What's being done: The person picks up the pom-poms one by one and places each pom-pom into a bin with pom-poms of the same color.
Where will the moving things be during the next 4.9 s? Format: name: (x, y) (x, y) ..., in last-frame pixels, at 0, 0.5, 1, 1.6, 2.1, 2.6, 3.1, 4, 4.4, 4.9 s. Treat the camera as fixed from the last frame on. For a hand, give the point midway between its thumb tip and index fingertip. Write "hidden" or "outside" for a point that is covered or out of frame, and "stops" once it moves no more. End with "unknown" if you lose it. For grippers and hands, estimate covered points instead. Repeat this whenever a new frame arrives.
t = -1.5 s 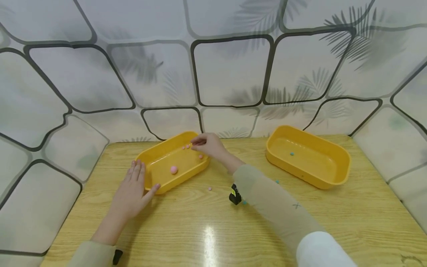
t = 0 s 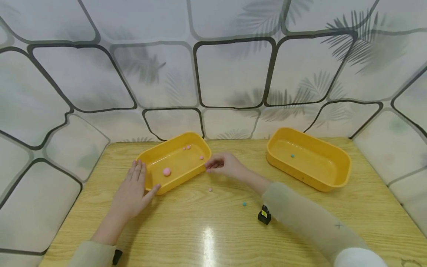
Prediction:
tiny pink pom-pom: (210, 190) (210, 190) (210, 190) (210, 191) (210, 191) (210, 189) (210, 187) (205, 172) (198, 160) (191, 151)
right hand: (206, 169) (208, 181) (208, 187) (208, 190) (208, 190) (209, 190) (209, 188) (205, 172) (198, 161) (190, 151)

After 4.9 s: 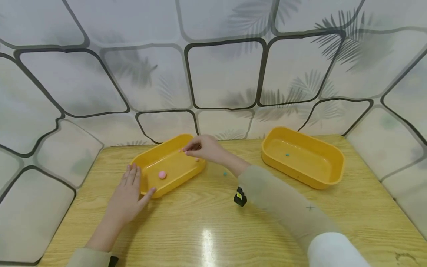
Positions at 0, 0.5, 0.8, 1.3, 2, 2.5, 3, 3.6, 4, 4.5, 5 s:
tiny pink pom-pom: (185, 153) (183, 154) (184, 154) (183, 154) (175, 164) stops
right hand: (185, 153) (182, 154) (184, 154) (183, 154) (183, 152) (185, 148) (196, 144) (226, 138) (255, 140) (299, 138) (330, 141)

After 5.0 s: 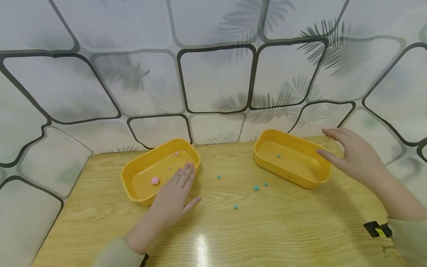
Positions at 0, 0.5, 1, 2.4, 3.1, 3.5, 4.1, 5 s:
small blue pom-pom: (220, 177) (220, 177) (220, 177) (220, 177) (220, 177) (222, 174) (239, 164) (265, 144)
left hand: (198, 183) (211, 182) (217, 178) (220, 173) (221, 177) (222, 174) (239, 165) (265, 144)
right hand: (318, 141) (325, 151) (321, 161) unknown

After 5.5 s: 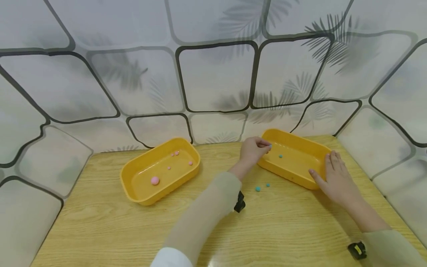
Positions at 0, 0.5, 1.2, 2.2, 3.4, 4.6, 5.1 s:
left hand: (271, 146) (268, 145) (268, 148) (246, 170) (239, 194) (239, 208) (239, 209)

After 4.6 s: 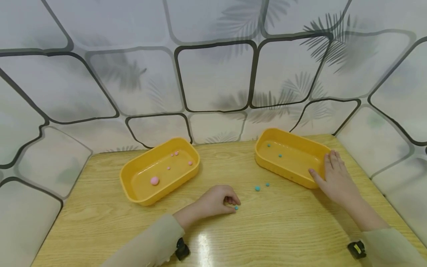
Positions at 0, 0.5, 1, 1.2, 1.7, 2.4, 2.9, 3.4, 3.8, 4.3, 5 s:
small blue pom-pom: (236, 208) (236, 207) (237, 205) (238, 204) (242, 194) (255, 176) (266, 159) (273, 151) (275, 151) (273, 148) (272, 143)
left hand: (238, 208) (238, 208) (239, 207) (239, 204) (243, 194) (257, 175) (266, 159) (272, 151) (275, 150) (274, 148) (272, 145)

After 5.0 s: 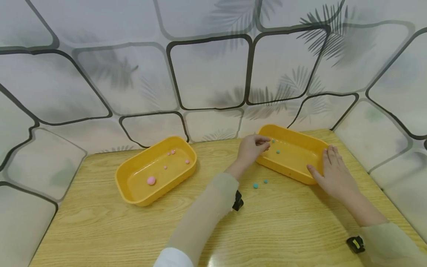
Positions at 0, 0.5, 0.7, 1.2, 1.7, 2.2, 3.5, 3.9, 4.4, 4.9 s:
medium blue pom-pom: (256, 185) (256, 185) (256, 185) (256, 185) (256, 185) (256, 185) (257, 187) (258, 184) (258, 182) (264, 173)
left hand: (270, 142) (267, 147) (265, 151) (260, 163) (259, 172) (256, 177) (258, 187) (259, 185) (259, 182) (266, 173)

